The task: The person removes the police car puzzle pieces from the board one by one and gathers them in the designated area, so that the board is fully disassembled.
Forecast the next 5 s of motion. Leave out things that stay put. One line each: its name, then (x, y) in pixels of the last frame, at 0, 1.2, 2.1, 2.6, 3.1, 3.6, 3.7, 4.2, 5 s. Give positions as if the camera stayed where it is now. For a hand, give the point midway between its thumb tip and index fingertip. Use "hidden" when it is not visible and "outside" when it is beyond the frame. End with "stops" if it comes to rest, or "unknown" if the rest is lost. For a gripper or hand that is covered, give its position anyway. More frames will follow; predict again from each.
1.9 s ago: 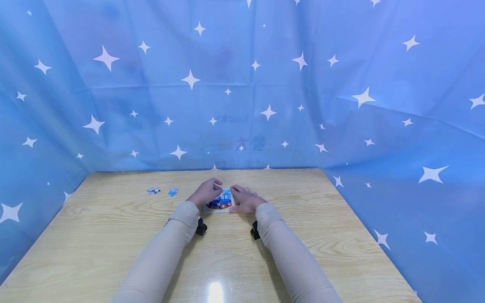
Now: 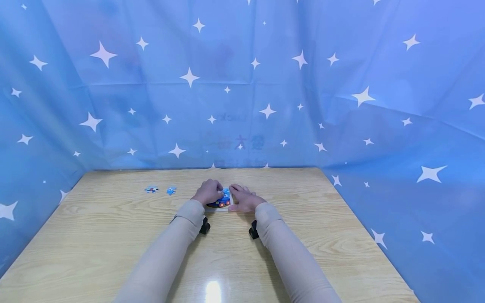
light blue puzzle piece: (225, 192) (223, 190) (224, 190) (219, 189) (211, 188) (205, 187) (203, 187) (192, 187) (174, 186)
left hand: (229, 193) (228, 188) (229, 191) (225, 189) (218, 189) (211, 187) (208, 187) (198, 187) (180, 185)

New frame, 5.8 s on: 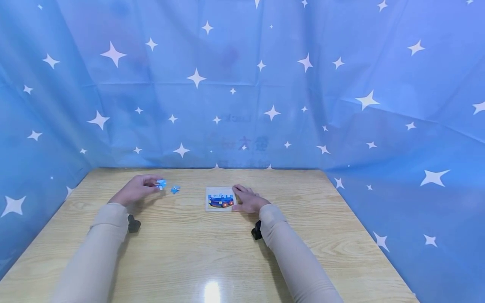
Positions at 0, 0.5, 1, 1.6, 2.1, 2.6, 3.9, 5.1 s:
light blue puzzle piece: (161, 183) (154, 184) (142, 184) (140, 187) (140, 187) (139, 186) hidden (139, 187)
left hand: (167, 184) (158, 184) (148, 185) (142, 184) (144, 186) (142, 185) (174, 178) (215, 197)

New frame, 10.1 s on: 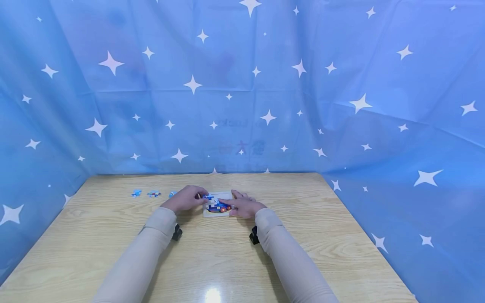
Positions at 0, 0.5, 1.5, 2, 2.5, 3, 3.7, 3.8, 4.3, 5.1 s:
blue and white puzzle piece: (208, 198) (199, 196) (183, 197) (176, 198) (172, 203) stops
left hand: (215, 199) (205, 198) (188, 198) (181, 200) (178, 205) (178, 206) (174, 207) (174, 207) (174, 207) (180, 202)

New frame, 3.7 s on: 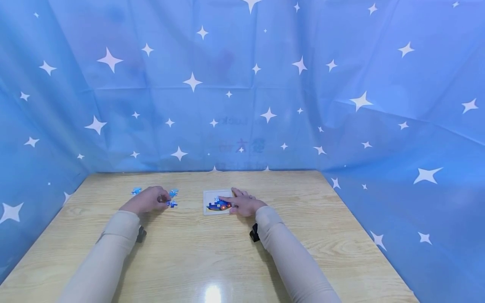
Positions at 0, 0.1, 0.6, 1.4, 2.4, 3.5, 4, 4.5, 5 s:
left hand: (174, 205) (175, 205) (175, 205) (180, 201) (219, 200) (226, 202) stops

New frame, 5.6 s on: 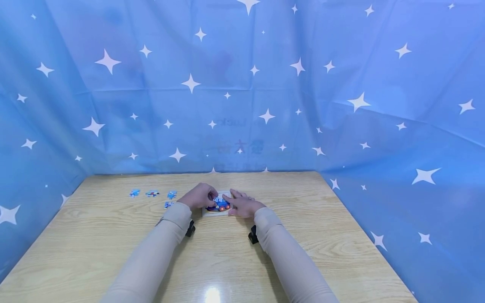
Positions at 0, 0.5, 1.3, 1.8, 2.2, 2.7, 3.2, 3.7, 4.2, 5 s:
blue police car puzzle piece: (218, 201) (218, 201) (219, 201) (219, 201) (218, 200) (217, 200) (217, 200) (215, 199) (208, 198) (194, 197)
left hand: (223, 201) (222, 200) (222, 201) (222, 201) (221, 200) (221, 200) (221, 201) (219, 199) (213, 197) (198, 195)

